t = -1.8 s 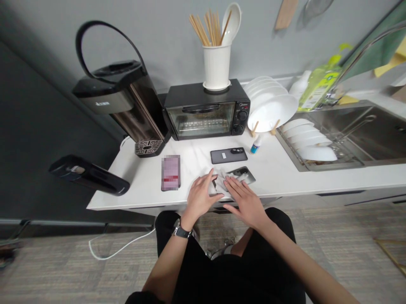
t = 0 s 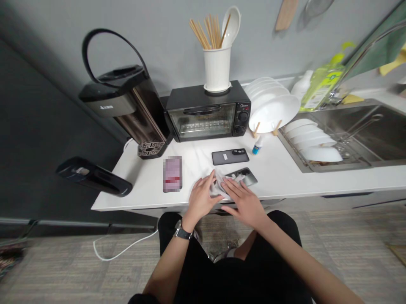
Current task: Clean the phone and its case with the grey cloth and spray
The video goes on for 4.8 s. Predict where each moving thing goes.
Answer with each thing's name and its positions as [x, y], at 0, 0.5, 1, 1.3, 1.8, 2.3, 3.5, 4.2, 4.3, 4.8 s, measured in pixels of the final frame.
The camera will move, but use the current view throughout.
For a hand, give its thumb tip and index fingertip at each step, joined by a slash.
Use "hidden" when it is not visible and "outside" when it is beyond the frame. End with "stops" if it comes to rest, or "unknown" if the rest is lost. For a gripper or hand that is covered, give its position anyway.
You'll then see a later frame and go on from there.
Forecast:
grey cleaning cloth: [225, 183] [223, 184] [233, 177] [227, 180] [236, 176] [222, 183] [243, 175] [224, 183] [239, 183] [232, 177]
right hand: [224, 205]/[224, 182] [223, 204]/[223, 181] [229, 195]/[231, 173] [220, 201]/[223, 177] [225, 198]/[228, 177] [221, 207]/[220, 183] [235, 189]/[238, 170] [221, 205]/[220, 182] [232, 200]/[230, 180] [228, 192]/[230, 171]

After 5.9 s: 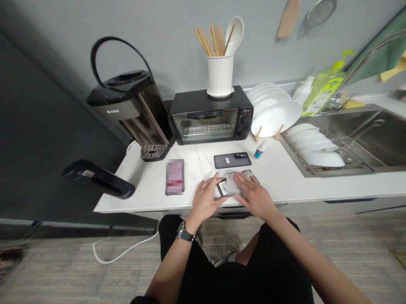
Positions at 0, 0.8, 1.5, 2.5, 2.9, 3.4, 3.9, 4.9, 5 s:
grey cleaning cloth: [238, 181] [265, 172] [251, 177] [228, 186] [242, 181] [248, 181] [243, 180] [222, 185] [224, 186]
left hand: [226, 198]/[219, 172] [227, 195]/[223, 180] [228, 190]/[229, 186] [223, 193]/[229, 190] [226, 191]/[231, 188] [228, 189]/[231, 185] [226, 190]/[228, 190] [221, 192]/[226, 189] [221, 191]/[226, 188]
right hand: [229, 201]/[229, 179] [275, 174]/[266, 171] [243, 184]/[245, 170] [221, 205]/[222, 180] [228, 193]/[237, 173] [243, 183]/[242, 176] [237, 191]/[240, 171] [213, 211]/[216, 185] [220, 208]/[221, 184]

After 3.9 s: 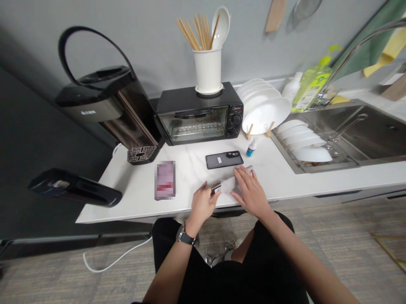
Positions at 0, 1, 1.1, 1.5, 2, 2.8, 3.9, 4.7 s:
grey cleaning cloth: [235, 180] [214, 187] [216, 188] [231, 180] [234, 180] [210, 189] [215, 188] [240, 177]
right hand: [229, 192]/[232, 171] [206, 214]/[207, 187] [213, 211]/[212, 186] [216, 198]/[222, 178] [222, 189]/[228, 177] [206, 211]/[207, 185] [210, 212]/[212, 184] [231, 190]/[237, 168]

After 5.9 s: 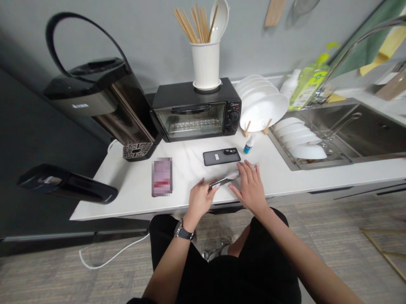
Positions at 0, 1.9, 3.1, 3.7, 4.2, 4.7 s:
grey cleaning cloth: [242, 171] [214, 181] [227, 174] [237, 173] [235, 173] [233, 175]
left hand: [217, 186]/[218, 185] [211, 188]/[214, 186] [211, 188]/[214, 187] [217, 186]/[219, 181] [215, 186]/[218, 182] [224, 181]/[224, 179]
right hand: [225, 187]/[234, 164] [206, 205]/[207, 181] [208, 182]/[210, 180] [228, 171]/[228, 177] [224, 172]/[223, 175] [243, 166]/[224, 169]

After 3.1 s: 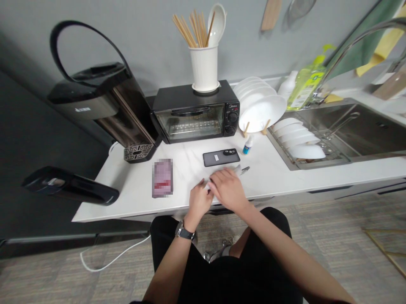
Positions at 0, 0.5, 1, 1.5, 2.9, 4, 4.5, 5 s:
dark smartphone with white label: [229, 177] [227, 178] [227, 178] [220, 178] [220, 175] [222, 179] [222, 181] hidden
grey cleaning cloth: [227, 174] [236, 173] [234, 173] [232, 175] [219, 169] [221, 171] [217, 175] [216, 178]
left hand: [211, 188]/[214, 187] [217, 186]/[219, 181] [215, 187]/[218, 183] [224, 181]/[224, 179] [225, 183]/[226, 187] [226, 181]/[225, 188] [226, 181]/[225, 187] [222, 183]/[225, 185]
right hand: [208, 183]/[210, 180] [228, 171]/[227, 177] [224, 173]/[223, 175] [242, 166]/[224, 169] [211, 174]/[215, 176] [217, 164]/[223, 167] [217, 173]/[222, 173] [209, 181]/[208, 177]

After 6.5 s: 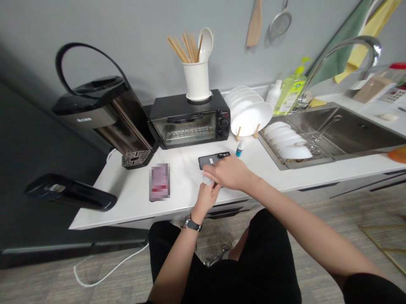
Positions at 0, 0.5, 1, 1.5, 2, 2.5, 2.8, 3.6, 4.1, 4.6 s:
dark smartphone with white label: [216, 183] [217, 180] [216, 182] [215, 184] [224, 182] [228, 180] [232, 182] [225, 183] [224, 183] [229, 182]
grey cleaning cloth: [209, 177] [214, 169] [211, 170] [211, 171] [243, 170] [228, 178] [233, 178] [236, 175] [232, 176] [212, 186]
left hand: [219, 183]/[222, 186] [220, 183]/[219, 190] [218, 184]/[217, 192] [220, 183]/[220, 189] [222, 186]/[221, 188] [216, 188]/[217, 191] [218, 189]/[220, 191] [220, 187]/[221, 187] [219, 187]/[220, 188] [216, 188]/[216, 195]
right hand: [204, 173]/[212, 173] [215, 163]/[222, 170] [211, 164]/[219, 170] [209, 167]/[216, 172] [244, 164]/[241, 175] [215, 186]/[212, 178] [217, 184]/[213, 181] [230, 174]/[226, 170] [224, 178]/[220, 173] [215, 188]/[208, 175]

